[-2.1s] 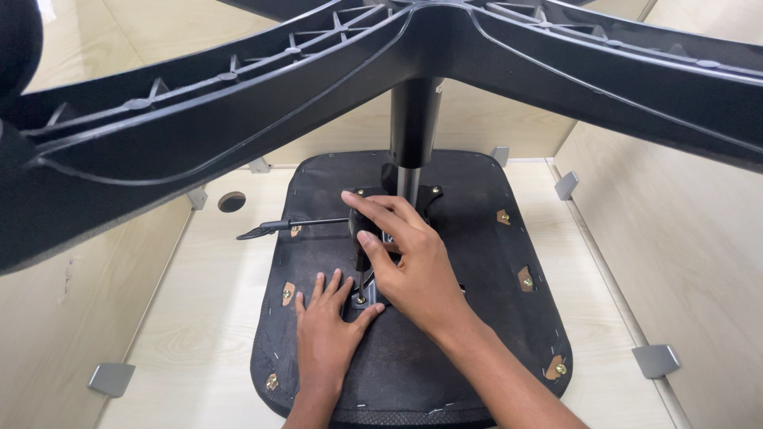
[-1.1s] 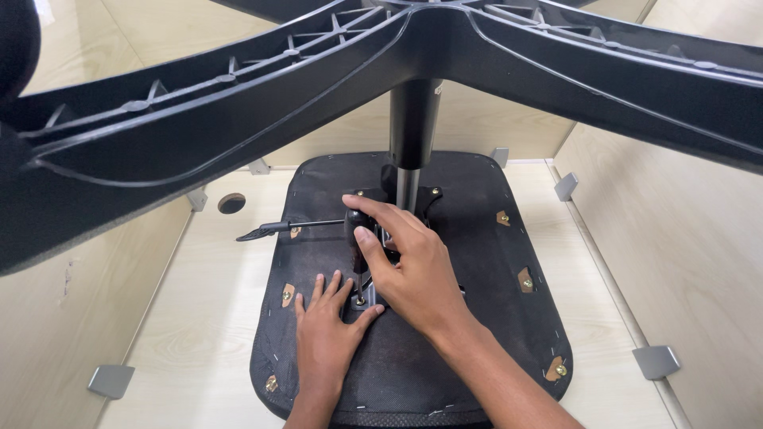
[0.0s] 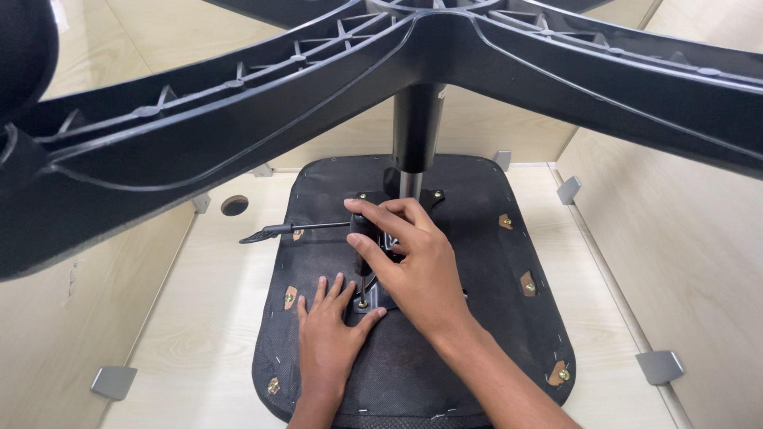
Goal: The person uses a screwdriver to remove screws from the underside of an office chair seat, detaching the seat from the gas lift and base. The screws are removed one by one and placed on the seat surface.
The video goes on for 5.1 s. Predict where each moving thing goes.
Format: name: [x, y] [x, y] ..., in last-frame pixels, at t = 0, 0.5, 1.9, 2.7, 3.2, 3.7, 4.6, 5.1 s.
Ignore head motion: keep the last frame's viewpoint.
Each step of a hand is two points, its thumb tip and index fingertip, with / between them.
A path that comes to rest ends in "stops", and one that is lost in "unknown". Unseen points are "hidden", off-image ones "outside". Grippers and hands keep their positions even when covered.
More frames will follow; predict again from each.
right hand: [350, 239]/[349, 203] [359, 234]/[354, 193] [358, 228]/[348, 195] [359, 231]/[356, 184] [363, 229]/[360, 194] [361, 231]/[355, 201] [364, 226]/[364, 189] [363, 225]/[357, 191]

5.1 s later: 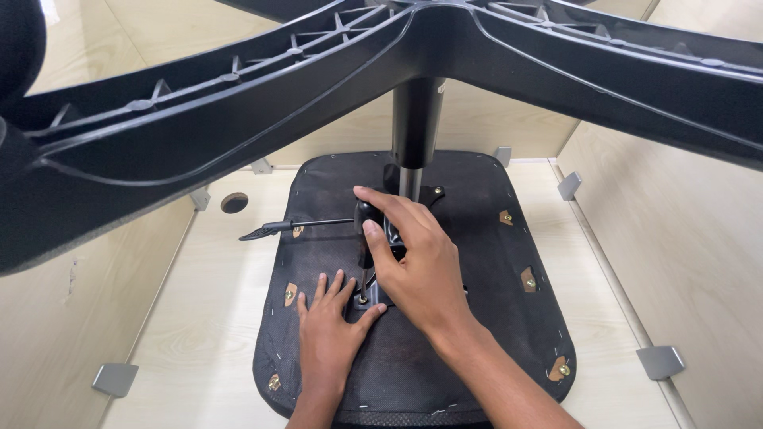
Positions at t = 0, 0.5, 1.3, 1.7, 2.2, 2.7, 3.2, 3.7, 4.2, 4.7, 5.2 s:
right hand: [364, 222]/[358, 188] [366, 228]/[362, 198] [353, 230]/[352, 189] [350, 237]/[350, 206] [347, 240]/[352, 213] [347, 243]/[356, 212] [349, 240]/[356, 215] [354, 238]/[356, 207] [353, 238]/[359, 207] [354, 238]/[357, 206] [362, 235]/[364, 190]

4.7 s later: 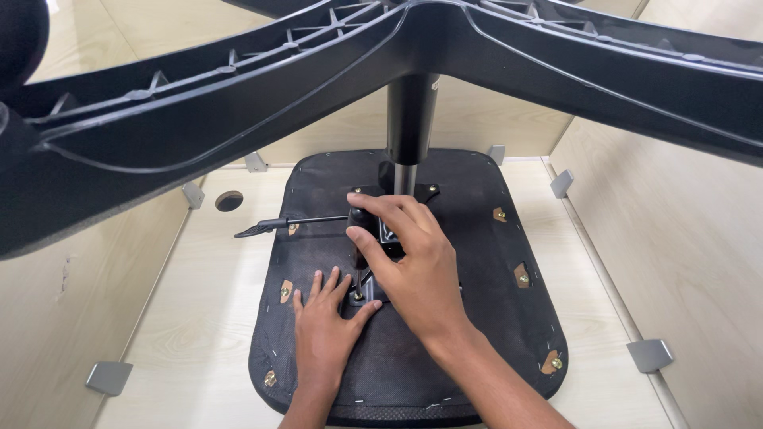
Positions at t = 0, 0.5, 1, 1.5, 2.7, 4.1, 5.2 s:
right hand: [351, 234]/[353, 203] [359, 231]/[360, 186] [361, 228]/[358, 190] [361, 221]/[361, 187] [351, 237]/[360, 208] [348, 233]/[350, 205] [357, 224]/[364, 174]

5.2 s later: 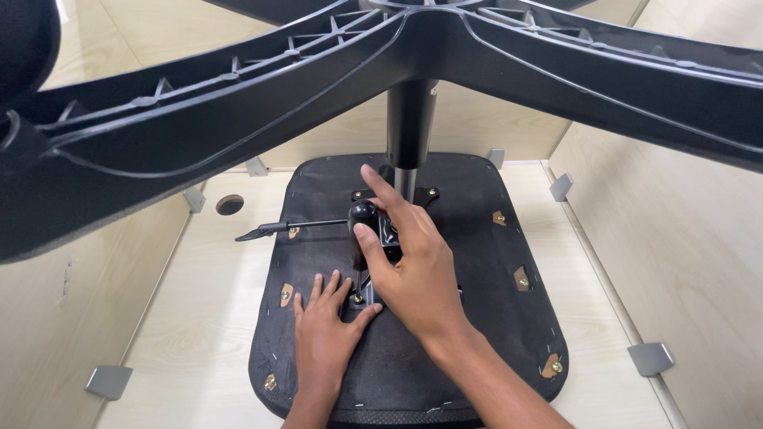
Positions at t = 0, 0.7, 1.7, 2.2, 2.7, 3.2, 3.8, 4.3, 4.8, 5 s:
right hand: [357, 227]/[365, 177] [364, 226]/[360, 196] [361, 227]/[361, 200] [348, 240]/[360, 203] [343, 233]/[353, 206] [355, 233]/[356, 200] [369, 228]/[362, 187] [365, 230]/[362, 197] [345, 241]/[354, 210] [365, 229]/[370, 179]

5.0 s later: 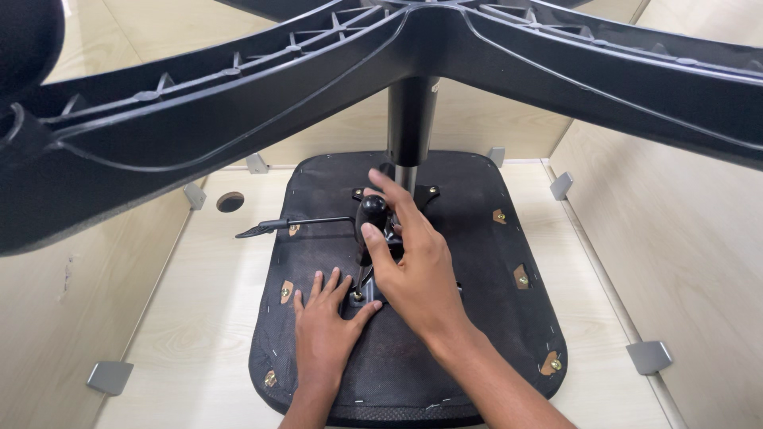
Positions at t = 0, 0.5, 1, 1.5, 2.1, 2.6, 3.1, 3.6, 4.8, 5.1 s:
left hand: [382, 304]/[348, 275] [368, 298]/[354, 284] stops
right hand: [365, 225]/[370, 175] [346, 239]/[357, 194] [353, 225]/[377, 200] [342, 233]/[351, 195] [353, 229]/[353, 192] [353, 233]/[365, 175] [350, 231]/[359, 193] [342, 239]/[348, 199] [358, 228]/[354, 190] [349, 233]/[348, 188]

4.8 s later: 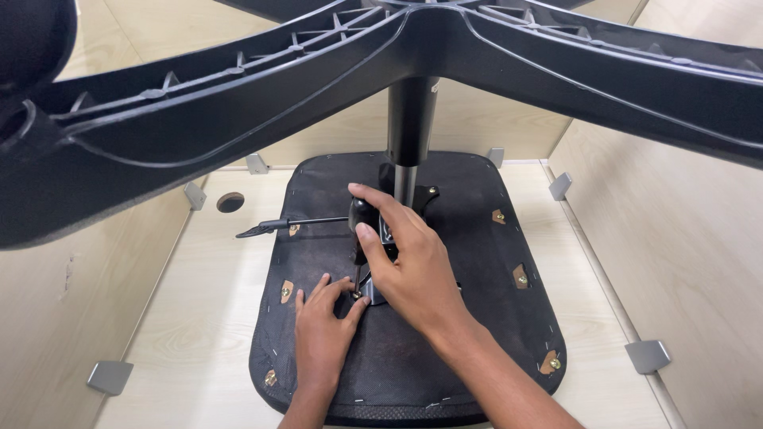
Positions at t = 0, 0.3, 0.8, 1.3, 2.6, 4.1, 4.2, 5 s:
black-handled screwdriver: [360, 234] [362, 235] [362, 232] [352, 234] [467, 224] [487, 192] [489, 180] [478, 180]
brass screw: [356, 294] [356, 295] [357, 295] [356, 296] [401, 317] stops
left hand: [366, 299]/[352, 292] [367, 302]/[353, 290] [368, 300]/[352, 294] [369, 301]/[354, 293] [409, 329]/[394, 288] [410, 293]/[369, 251] [411, 294]/[369, 251] [414, 227]/[375, 185]
right hand: [358, 228]/[354, 190] [349, 233]/[349, 189] [356, 231]/[356, 174] [336, 241]/[332, 198] [468, 194]/[483, 170] [484, 188]/[510, 164] [487, 175]/[515, 159] [474, 177]/[499, 164]

